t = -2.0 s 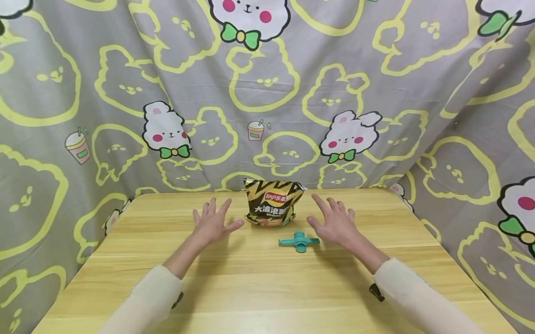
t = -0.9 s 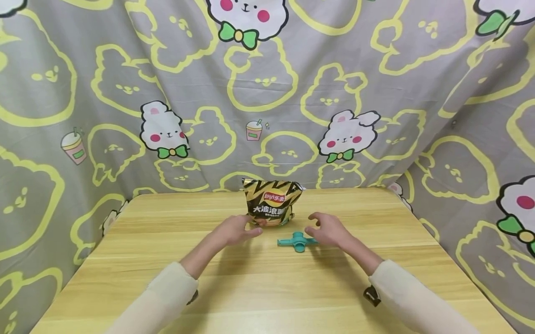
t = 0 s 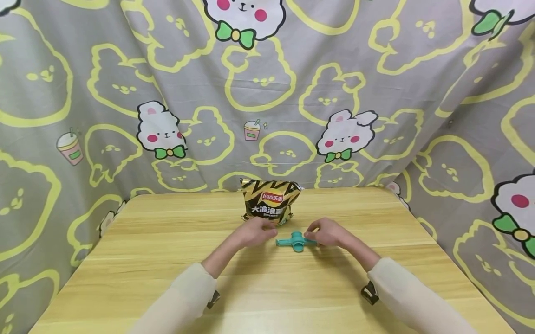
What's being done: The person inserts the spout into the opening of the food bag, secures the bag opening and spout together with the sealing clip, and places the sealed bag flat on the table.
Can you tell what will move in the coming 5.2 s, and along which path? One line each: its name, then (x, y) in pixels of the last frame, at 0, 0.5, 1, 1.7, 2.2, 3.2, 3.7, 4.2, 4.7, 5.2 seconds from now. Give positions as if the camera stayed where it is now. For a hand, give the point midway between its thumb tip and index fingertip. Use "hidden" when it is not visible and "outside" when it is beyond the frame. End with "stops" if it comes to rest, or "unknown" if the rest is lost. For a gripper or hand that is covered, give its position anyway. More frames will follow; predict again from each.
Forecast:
teal plastic spout with cap: (297, 240) (297, 240) (297, 241) (295, 239) (292, 237) (287, 232) (285, 229) stops
teal plastic sealing clip: (293, 243) (293, 243) (291, 242) (290, 241) (289, 238) (285, 235) stops
right hand: (307, 237) (308, 241) (309, 244) (308, 244) (305, 241) (299, 238) (296, 234) (284, 229) stops

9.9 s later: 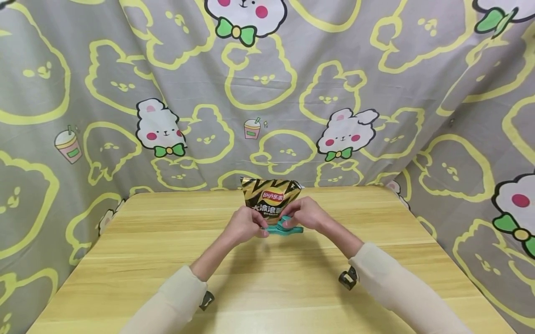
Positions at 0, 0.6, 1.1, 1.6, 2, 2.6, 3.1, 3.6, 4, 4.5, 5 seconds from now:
left hand: (267, 235) (266, 236) (266, 232) (267, 238) (267, 246) (268, 247) (269, 246) (271, 232) (271, 213) (276, 180) (278, 178)

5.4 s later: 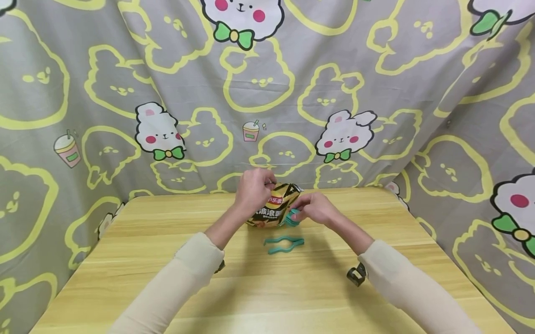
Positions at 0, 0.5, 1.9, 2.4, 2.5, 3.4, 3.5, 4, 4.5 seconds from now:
teal plastic spout with cap: (293, 218) (296, 208) (299, 186) stops
right hand: (292, 215) (295, 206) (300, 182) (301, 184) (301, 184) (302, 187) (302, 187) (297, 187) (296, 186)

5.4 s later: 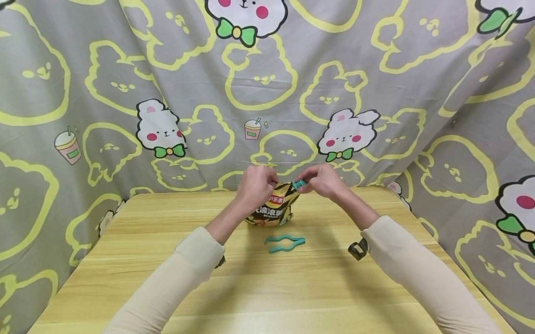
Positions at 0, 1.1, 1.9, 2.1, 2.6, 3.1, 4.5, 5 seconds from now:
right hand: (298, 187) (300, 188) (299, 187) (300, 187) (300, 187) (300, 187) (304, 225) (299, 240)

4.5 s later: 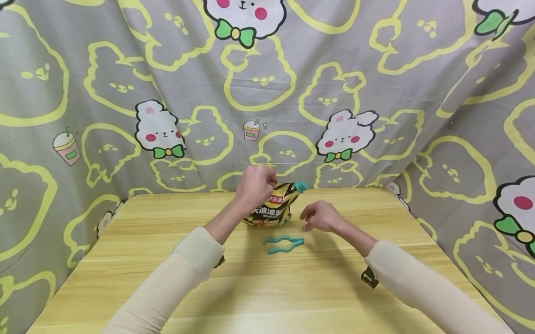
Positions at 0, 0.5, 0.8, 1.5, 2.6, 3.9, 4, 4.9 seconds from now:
teal plastic sealing clip: (285, 244) (285, 244) (283, 243) (282, 245) (286, 239) (313, 203) (313, 203) (305, 196)
right hand: (303, 226) (298, 240) (295, 246) (296, 251) (303, 244) (329, 211) (329, 210) (317, 206)

